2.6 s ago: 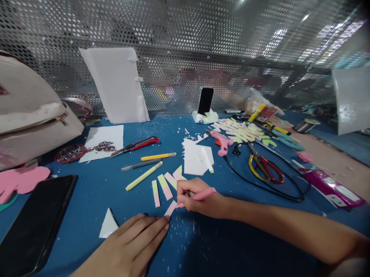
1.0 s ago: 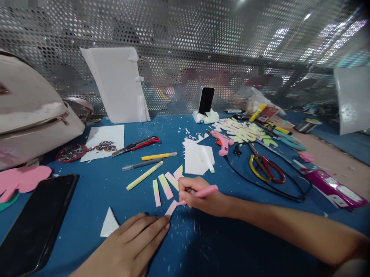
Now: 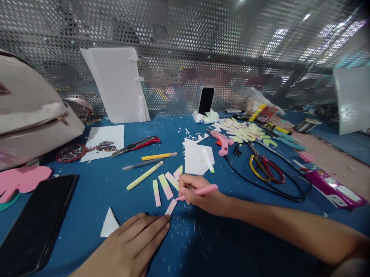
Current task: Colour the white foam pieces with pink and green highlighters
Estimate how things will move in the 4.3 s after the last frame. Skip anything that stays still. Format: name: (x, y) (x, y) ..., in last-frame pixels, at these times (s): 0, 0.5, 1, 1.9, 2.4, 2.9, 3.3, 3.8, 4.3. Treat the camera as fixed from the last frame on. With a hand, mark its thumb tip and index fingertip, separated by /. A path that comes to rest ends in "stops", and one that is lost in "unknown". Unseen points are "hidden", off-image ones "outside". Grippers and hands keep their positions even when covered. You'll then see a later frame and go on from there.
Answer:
pink highlighter: (199, 192) (199, 194) (198, 196) (198, 210) (198, 211) (198, 210) (197, 209) (200, 204) (204, 192)
left hand: (141, 241)/(171, 228) (142, 241)/(171, 228) (142, 241)/(172, 228) (144, 244)/(172, 228) (149, 246)/(172, 228) (149, 247)/(172, 229) (147, 245)/(172, 227) (151, 245)/(171, 228) (158, 254)/(170, 229)
right hand: (179, 193)/(187, 199) (178, 197)/(186, 201) (177, 200)/(185, 204) (178, 211)/(183, 213) (176, 211)/(182, 213) (176, 212)/(182, 214) (177, 212)/(181, 214) (178, 209)/(181, 206) (184, 190)/(181, 187)

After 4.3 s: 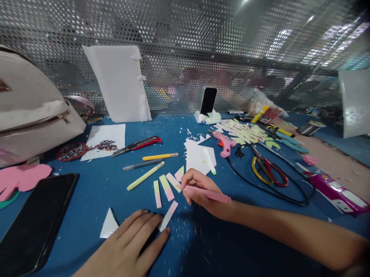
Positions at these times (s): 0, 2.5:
pink highlighter: (207, 195) (203, 210)
white foam strip with pink end: (168, 216) (177, 221)
left hand: (158, 256)/(171, 231) (154, 246)/(171, 236)
right hand: (186, 192)/(183, 188) (182, 209)/(193, 215)

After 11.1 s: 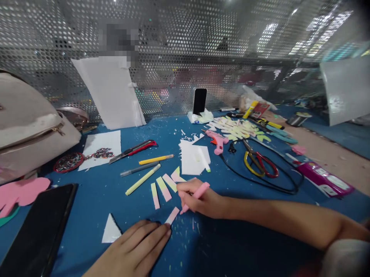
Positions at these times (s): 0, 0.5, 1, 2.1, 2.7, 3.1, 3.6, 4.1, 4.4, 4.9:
pink highlighter: (195, 198) (196, 195) (196, 195) (202, 199) (195, 169) stops
white highlighter with green end: (204, 160) (204, 160) (204, 160) (204, 160) (204, 160) (204, 160) (205, 156) (204, 161) (211, 191) (207, 220)
white foam strip with pink end: (171, 218) (172, 218) (172, 218) (172, 221) (175, 220) (174, 220) (174, 221) (176, 226) (180, 234) (180, 233)
left hand: (159, 261)/(172, 236) (154, 257)/(172, 237) (145, 248)/(171, 235) (144, 255)/(176, 237) (146, 256)/(178, 240) (148, 258)/(178, 240) (148, 258)/(177, 241) (146, 259)/(176, 241) (148, 263)/(177, 250) (143, 248)/(170, 230)
right hand: (179, 196)/(189, 205) (178, 193)/(189, 202) (177, 194)/(187, 203) (185, 184)/(180, 184) (194, 161)/(187, 159) (199, 152)/(194, 150) (206, 160)/(205, 154) (204, 154)/(194, 154) (195, 202)/(194, 194) (201, 242)/(196, 237)

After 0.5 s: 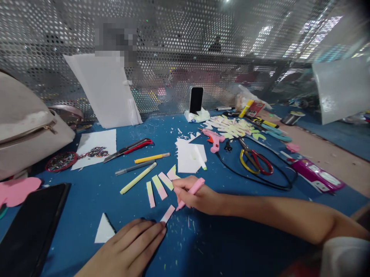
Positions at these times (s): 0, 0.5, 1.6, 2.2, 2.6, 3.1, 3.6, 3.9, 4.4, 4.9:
pink highlighter: (191, 192) (191, 192) (197, 195) (190, 167) stops
white highlighter with green end: (201, 158) (201, 158) (201, 158) (201, 158) (201, 158) (201, 154) (199, 158) (206, 187) (201, 216) (193, 208)
white foam strip with pink end: (166, 215) (167, 216) (167, 219) (170, 218) (169, 218) (169, 218) (171, 224) (175, 232) (175, 231) (170, 236)
left hand: (148, 256)/(167, 235) (139, 246)/(166, 233) (137, 254)/(170, 235) (140, 255)/(173, 237) (142, 257)/(173, 237) (141, 257)/(172, 239) (140, 258)/(170, 239) (141, 262)/(171, 248) (137, 247)/(165, 228) (142, 262)/(175, 254)
right hand: (173, 191)/(184, 199) (172, 191)/(182, 200) (180, 181)/(176, 182) (189, 159)/(183, 157) (195, 150)/(190, 148) (202, 158)/(201, 152) (199, 151)/(189, 152) (189, 198)/(189, 191) (195, 239)/(190, 234) (190, 224)/(177, 221)

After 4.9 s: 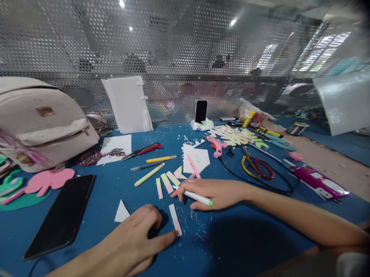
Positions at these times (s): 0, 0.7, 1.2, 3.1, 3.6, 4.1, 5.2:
white highlighter with green end: (195, 197) (188, 207) (191, 207) (190, 196) (189, 199) (189, 200) (189, 197)
white foam strip with pink end: (175, 220) (177, 222) (174, 209) hidden hidden hidden (172, 214)
left hand: (152, 237)/(179, 233) (154, 251)/(176, 248) (160, 252)/(175, 249) unknown
right hand: (192, 209)/(182, 205) (181, 220)/(177, 214) (179, 214)/(180, 206) (172, 198)/(184, 200) (172, 200)/(183, 201) stops

